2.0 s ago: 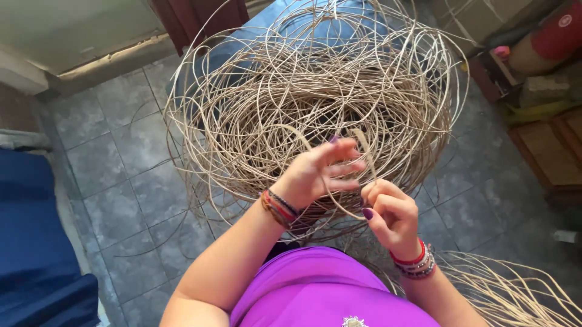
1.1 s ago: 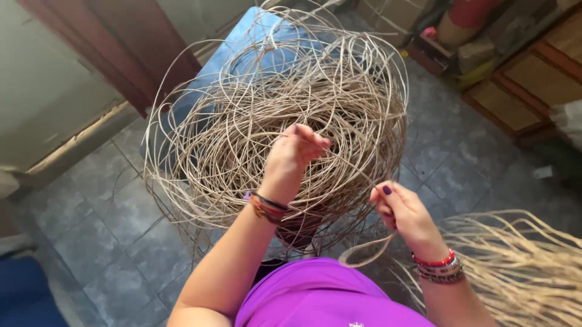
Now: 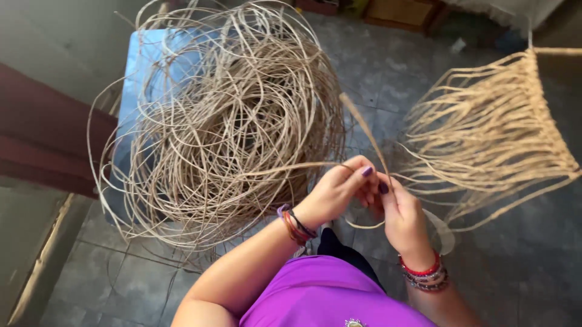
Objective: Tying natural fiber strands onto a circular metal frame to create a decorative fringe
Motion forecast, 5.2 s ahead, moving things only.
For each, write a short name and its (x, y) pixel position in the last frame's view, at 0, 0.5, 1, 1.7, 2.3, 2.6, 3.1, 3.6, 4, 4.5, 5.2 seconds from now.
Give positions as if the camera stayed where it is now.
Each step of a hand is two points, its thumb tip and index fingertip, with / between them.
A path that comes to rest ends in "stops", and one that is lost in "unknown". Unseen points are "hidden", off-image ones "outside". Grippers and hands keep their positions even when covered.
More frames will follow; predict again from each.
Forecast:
single natural fiber strand: (382, 182) (430, 227) (485, 266) outside (579, 320) (570, 277) (546, 253) (547, 276) (580, 282) (580, 291) (539, 253)
left hand: (362, 164)/(370, 173) (385, 174)/(393, 185) (427, 184)/(433, 203) (499, 236)/(503, 255) outside outside (579, 226)/(580, 252) (538, 282)/outside (469, 181)/(468, 174) (477, 203)/(483, 206) (497, 242)/(535, 217)
right hand: (386, 187)/(370, 174) (455, 256)/(437, 235) (517, 326)/(496, 304) outside outside/(541, 320) (551, 297)/(528, 277) (537, 269)/(523, 260) (543, 280)/(536, 278) outside outside (552, 278)/(547, 273)

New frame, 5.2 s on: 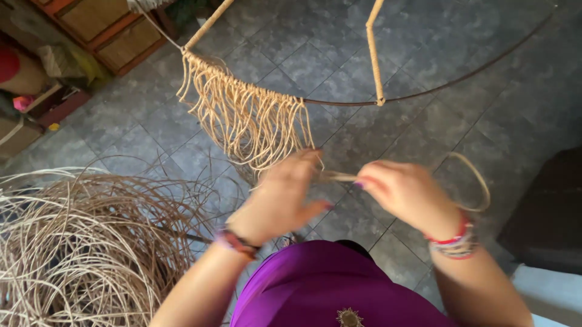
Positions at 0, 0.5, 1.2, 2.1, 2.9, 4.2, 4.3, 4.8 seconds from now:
single natural fiber strand: (346, 178) (340, 167) (333, 167) (309, 91) (358, 147) (357, 116) (358, 120) (340, 120)
left hand: (321, 201)/(319, 159) (256, 166)/(264, 160) (250, 156)/(254, 153) (341, 148)/(330, 111) (359, 134)/(364, 130) (356, 110)/(359, 101) (346, 113)/(349, 104) (367, 138)/(366, 136)
right hand: (368, 184)/(363, 183) (381, 173)/(375, 180) (380, 181)/(373, 184) (356, 97)/(349, 94) (367, 150)/(370, 151) (377, 132)/(372, 123) (379, 131)/(372, 127) (375, 140)/(371, 140)

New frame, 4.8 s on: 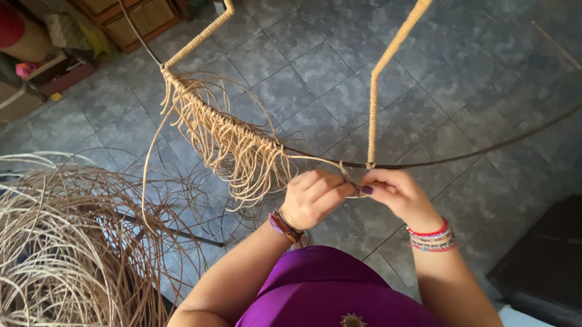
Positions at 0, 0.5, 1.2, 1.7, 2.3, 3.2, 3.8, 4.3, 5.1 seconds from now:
single natural fiber strand: (327, 162) (324, 160) (335, 145) (333, 148) (334, 147) (344, 147) (337, 150) (331, 152) (326, 148)
left hand: (349, 194)/(351, 189) (335, 209)/(333, 209) (355, 205)/(360, 212) (365, 183)/(352, 211) (363, 163)/(366, 184) (379, 177)/(369, 196) (355, 205)/(352, 216) (344, 185)/(340, 198) (310, 172)/(312, 152)
right hand: (363, 186)/(359, 184) (348, 180)/(347, 174) (357, 160)/(355, 156) (354, 159)/(349, 156) (365, 154)/(359, 150) (373, 155)/(366, 152) (361, 158)/(357, 153) (354, 162)/(350, 155) (337, 170)/(336, 166)

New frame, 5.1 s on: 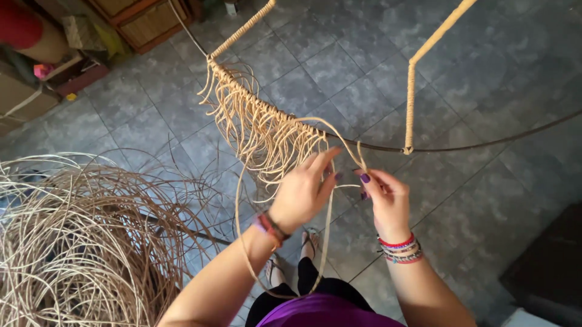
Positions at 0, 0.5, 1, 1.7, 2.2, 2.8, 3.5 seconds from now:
single natural fiber strand: (350, 154) (345, 174) (340, 173) (347, 170) (322, 180) (308, 184) (347, 212)
left hand: (335, 178)/(337, 158) (330, 131)/(331, 159) (324, 108)/(316, 136) (324, 103)/(325, 133) (295, 190)/(300, 220) (281, 205)/(281, 228) (334, 199)/(329, 198)
right hand: (360, 176)/(358, 172) (357, 197)/(351, 191) (349, 208)/(337, 211) (357, 213)/(345, 216) (343, 207)/(339, 199) (339, 174)/(338, 170) (344, 172)/(341, 148)

